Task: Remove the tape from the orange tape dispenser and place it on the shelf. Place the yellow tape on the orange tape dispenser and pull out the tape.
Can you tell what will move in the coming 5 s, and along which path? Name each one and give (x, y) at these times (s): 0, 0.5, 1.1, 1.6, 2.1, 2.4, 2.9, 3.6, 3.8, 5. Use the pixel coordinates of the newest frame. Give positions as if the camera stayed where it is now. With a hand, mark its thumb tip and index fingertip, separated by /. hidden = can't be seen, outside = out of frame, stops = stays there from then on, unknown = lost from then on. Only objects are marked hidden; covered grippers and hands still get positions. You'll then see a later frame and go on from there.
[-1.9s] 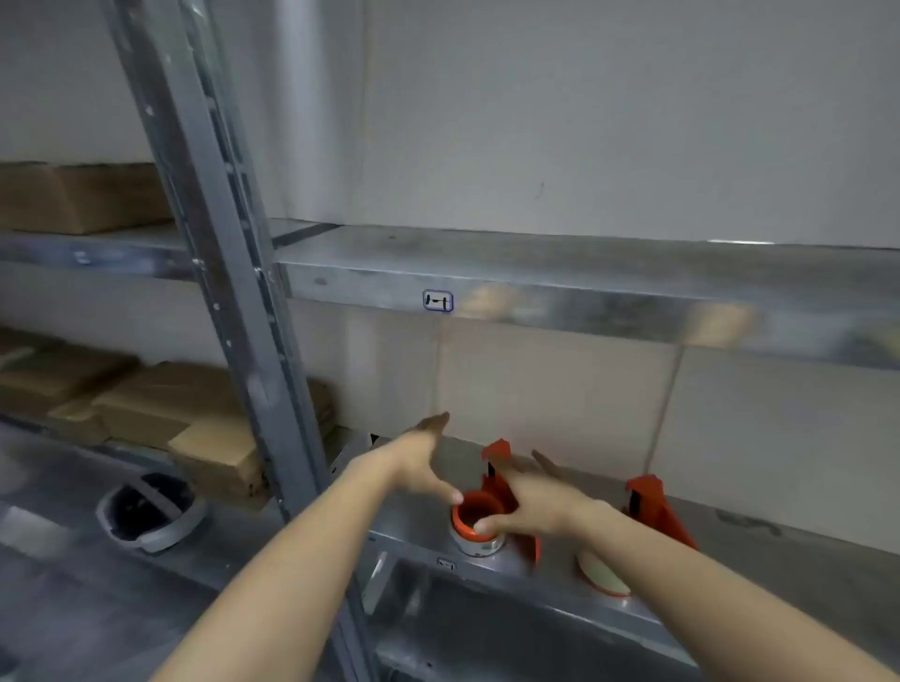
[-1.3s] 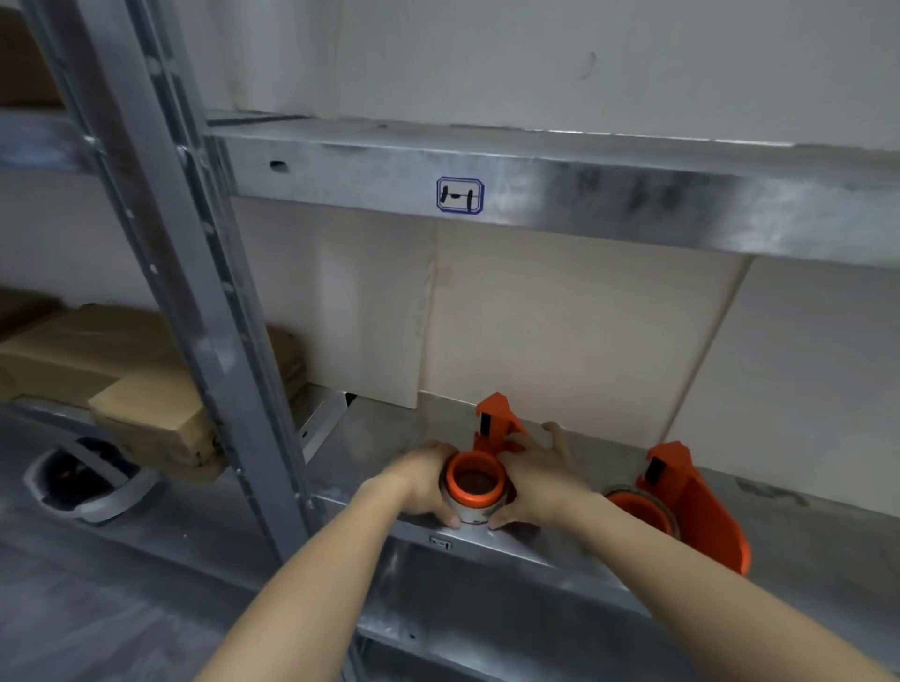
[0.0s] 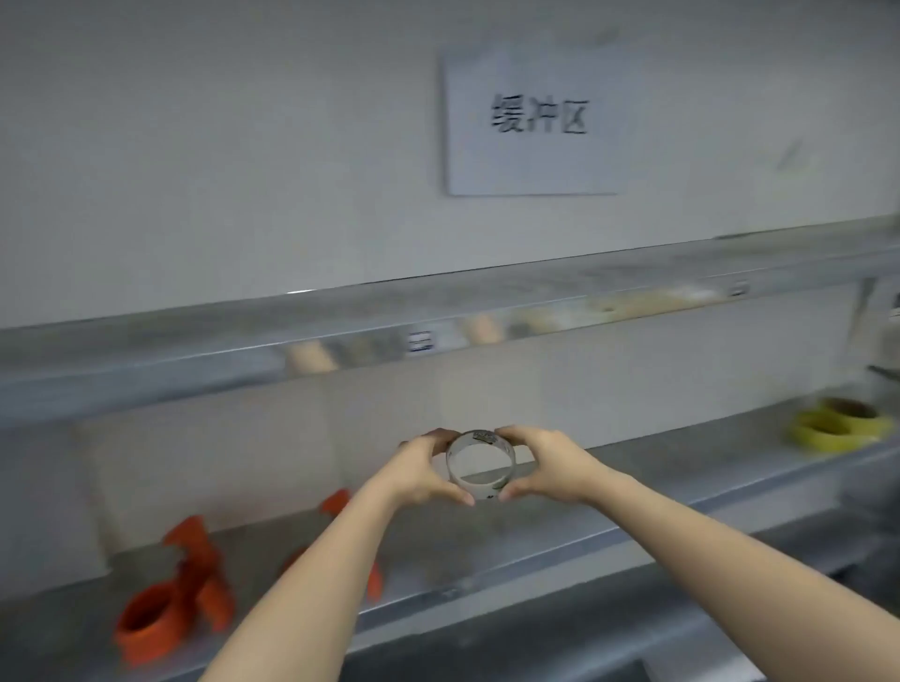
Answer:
nearly empty whitish tape roll: (481, 464) (706, 424) (722, 414) (730, 448) (725, 457) stops
yellow tape roll: (824, 433) (824, 433) (824, 433) (824, 433) (824, 433) (824, 433) (818, 434) (787, 405) (745, 411) (465, 514)
left hand: (471, 507)/(466, 442) (698, 455)/(681, 407) (734, 435)/(708, 407) (751, 467)/(719, 439) (774, 452)/(714, 411) (851, 437)/(784, 395) (848, 453)/(797, 418) (819, 426)/(765, 394) (782, 437)/(720, 402) (482, 551)/(442, 497)
right hand: (497, 499)/(492, 434) (731, 450)/(720, 401) (747, 432)/(724, 400) (755, 462)/(727, 429) (774, 441)/(745, 403) (868, 417)/(820, 384) (883, 444)/(848, 421) (825, 413)/(796, 384) (787, 421)/(745, 390) (495, 519)/(468, 488)

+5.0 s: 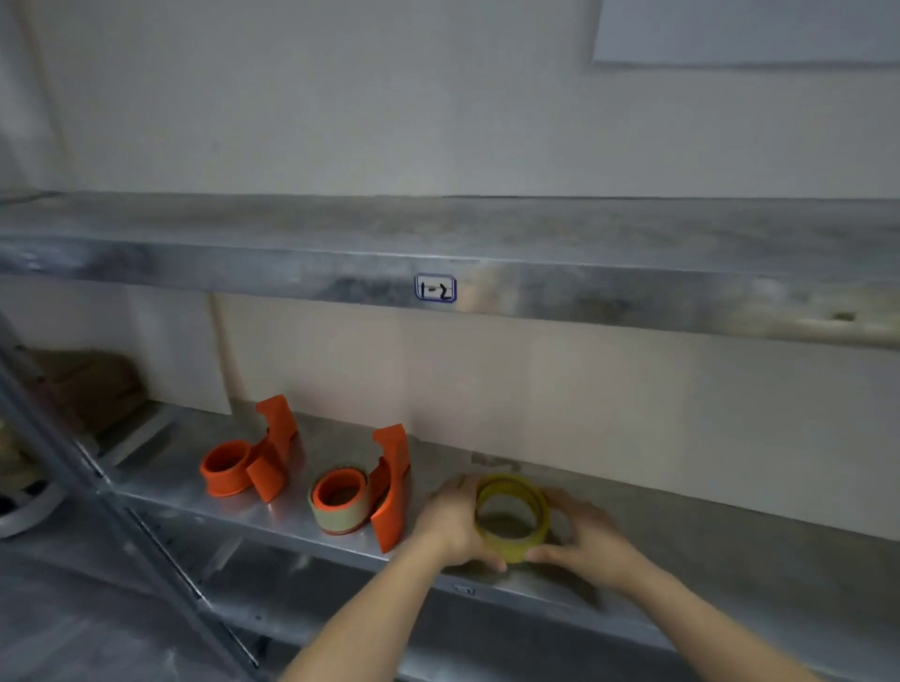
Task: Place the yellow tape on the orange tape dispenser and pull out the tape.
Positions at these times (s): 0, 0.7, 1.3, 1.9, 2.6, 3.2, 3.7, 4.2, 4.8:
yellow tape roll: (510, 516) (498, 522) (510, 486) (534, 507) (510, 595) (534, 614) (555, 644) (514, 616) (503, 580)
left hand: (512, 569)/(498, 481) (497, 580)/(504, 481) (500, 533)/(497, 525) (544, 523)/(549, 546) (561, 572)/(501, 613) (587, 558)/(593, 530) (576, 643)/(522, 555) (550, 557)/(517, 562) (522, 608)/(514, 522)
right hand: (525, 552)/(528, 488) (500, 558)/(531, 491) (537, 459)/(544, 424) (538, 489)/(550, 476) (563, 495)/(571, 515) (545, 506)/(552, 518) (540, 553)/(537, 523) (533, 529)/(535, 531) (525, 530)/(544, 527)

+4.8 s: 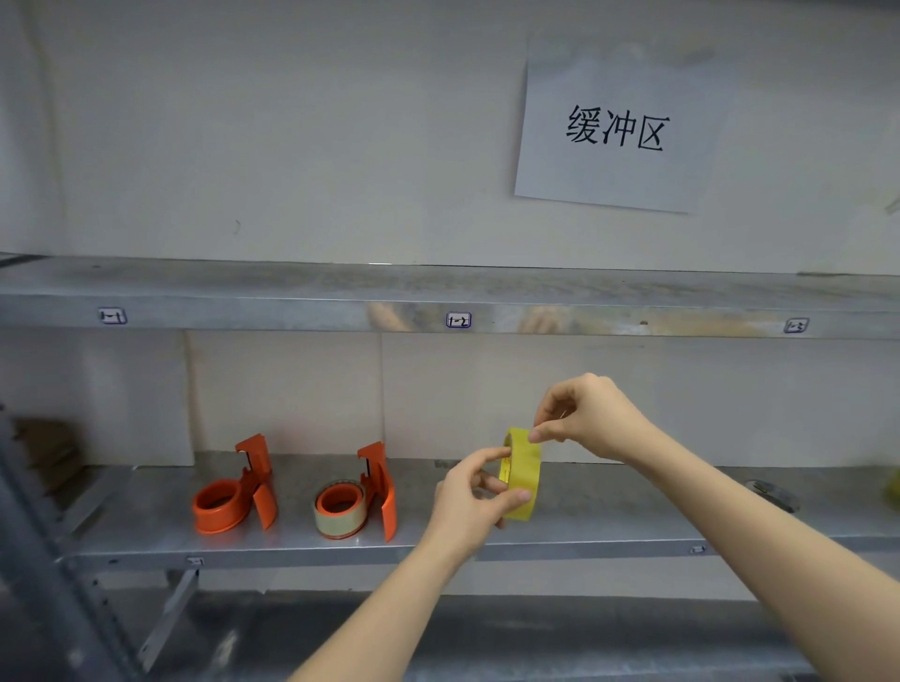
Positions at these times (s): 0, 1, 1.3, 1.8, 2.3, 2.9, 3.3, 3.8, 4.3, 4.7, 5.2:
orange tape dispenser: (239, 492) (239, 492) (239, 492) (239, 492) (239, 492) (239, 492) (239, 492) (239, 492) (243, 479) (242, 472) (227, 511)
yellow tape roll: (520, 474) (508, 528) (468, 566) (286, 566) (212, 559) (229, 496) (226, 490) (215, 488) (218, 491) (220, 480) (236, 488)
left hand: (531, 489)/(517, 448) (520, 556)/(505, 482) (470, 535)/(453, 513) (298, 581)/(303, 504) (218, 551)/(228, 507) (215, 497)/(216, 468) (207, 490)/(205, 466) (213, 492)/(210, 470) (221, 495)/(219, 493) (221, 483)/(210, 466) (244, 491)/(234, 448)
right hand: (529, 442)/(541, 433) (516, 452)/(526, 445) (445, 481)/(456, 470) (283, 455)/(290, 445) (196, 468)/(209, 456) (189, 426)/(191, 422) (187, 424)/(188, 420) (175, 426)/(176, 421) (172, 426)/(176, 421) (182, 412)/(187, 405) (240, 397)/(249, 392)

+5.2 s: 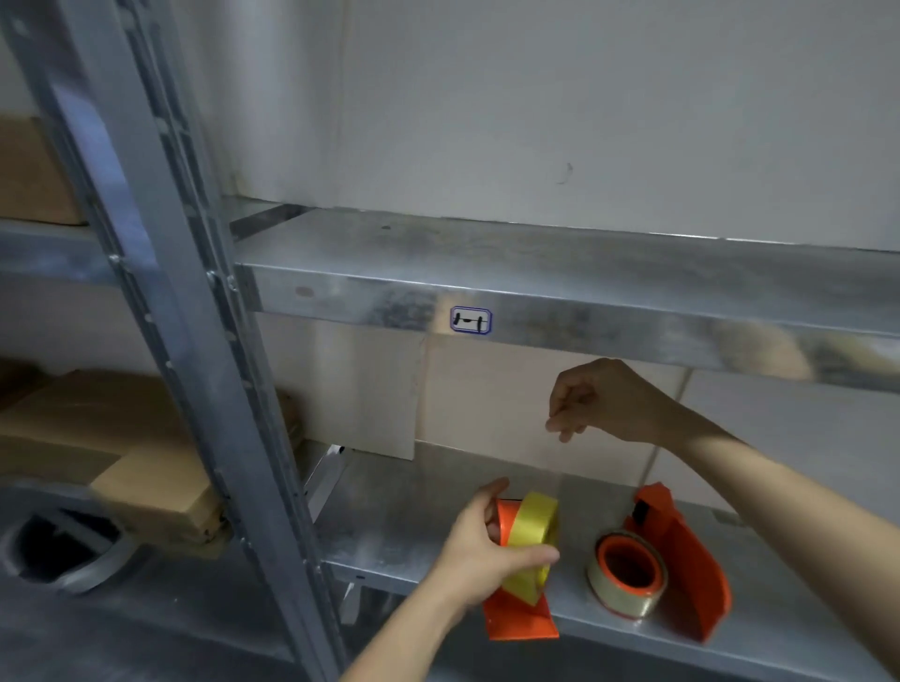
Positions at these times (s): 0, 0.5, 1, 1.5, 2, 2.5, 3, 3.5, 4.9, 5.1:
orange tape dispenser: (517, 574) (587, 647) outside outside outside outside outside outside outside outside
yellow tape roll: (532, 547) (609, 610) outside outside outside outside outside outside outside outside
left hand: (551, 561)/(511, 482) (633, 641)/(587, 511) outside unknown
right hand: (546, 427)/(557, 420) (631, 444)/(648, 439) outside outside outside outside outside outside outside outside

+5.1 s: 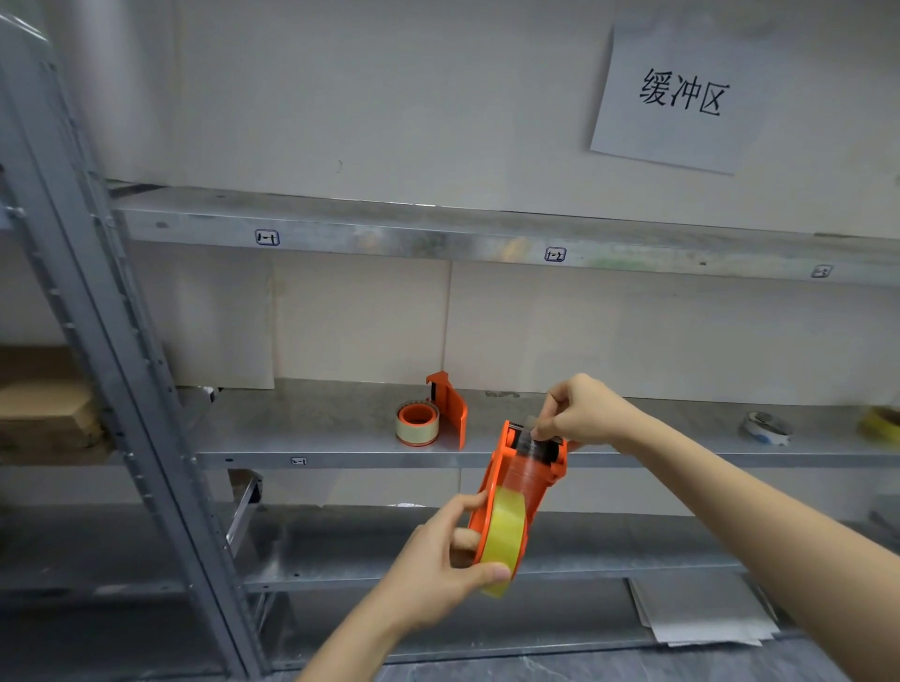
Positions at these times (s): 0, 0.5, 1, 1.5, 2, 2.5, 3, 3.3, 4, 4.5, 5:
orange tape dispenser: (517, 492) (521, 507) (508, 513) (500, 519) (498, 511) (507, 514) (514, 518) (519, 518) (519, 513) (509, 498) (525, 492)
yellow tape roll: (501, 541) (508, 557) (499, 567) (493, 573) (490, 566) (492, 568) (501, 571) (506, 573) (500, 566) (488, 549) (504, 541)
left hand: (507, 568)/(496, 499) (524, 585)/(516, 479) (516, 599)/(508, 480) (513, 604)/(504, 489) (507, 588)/(496, 479) (508, 593)/(477, 468) (512, 604)/(488, 478) (514, 610)/(494, 480) (505, 605)/(496, 490) (490, 579)/(485, 476) (501, 564)/(495, 466)
right hand: (538, 432)/(547, 431) (541, 437)/(548, 433) (529, 438)/(533, 435) (516, 440)/(520, 438) (502, 433)/(512, 430) (506, 437)/(511, 437) (513, 422)/(520, 431) (515, 418)/(522, 423) (525, 413)/(532, 413) (517, 398)/(526, 400) (530, 394)/(536, 398)

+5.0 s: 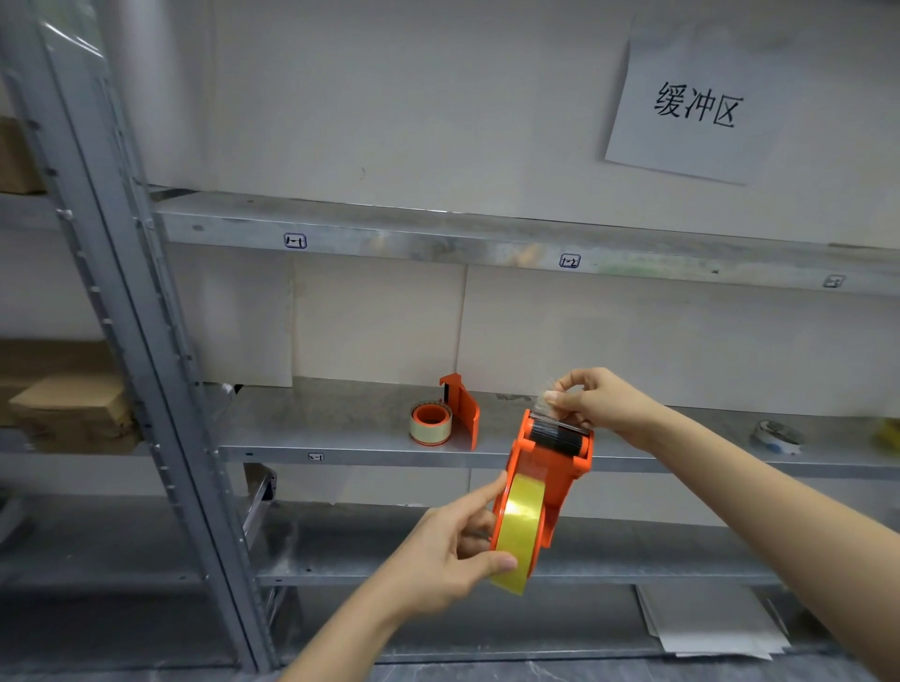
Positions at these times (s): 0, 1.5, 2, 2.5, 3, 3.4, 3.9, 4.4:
orange tape dispenser: (539, 487) (520, 472) (454, 464) (364, 412) (347, 390) (348, 395) (348, 393) (323, 402)
yellow tape roll: (517, 533) (501, 508) (447, 482) (355, 422) (339, 397) (336, 403) (328, 403) (312, 415)
left hand: (515, 554)/(510, 462) (503, 528)/(483, 432) (458, 481)/(442, 442) (358, 417)/(359, 400) (343, 394)/(339, 365) (341, 394)/(341, 387) (325, 395)/(331, 380) (298, 435)/(298, 402)
right hand: (544, 394)/(550, 399) (563, 458)/(534, 447) (470, 537)/(458, 444) (353, 452)/(366, 391) (340, 416)/(355, 375) (332, 424)/(347, 380) (324, 422)/(337, 378) (311, 436)/(324, 385)

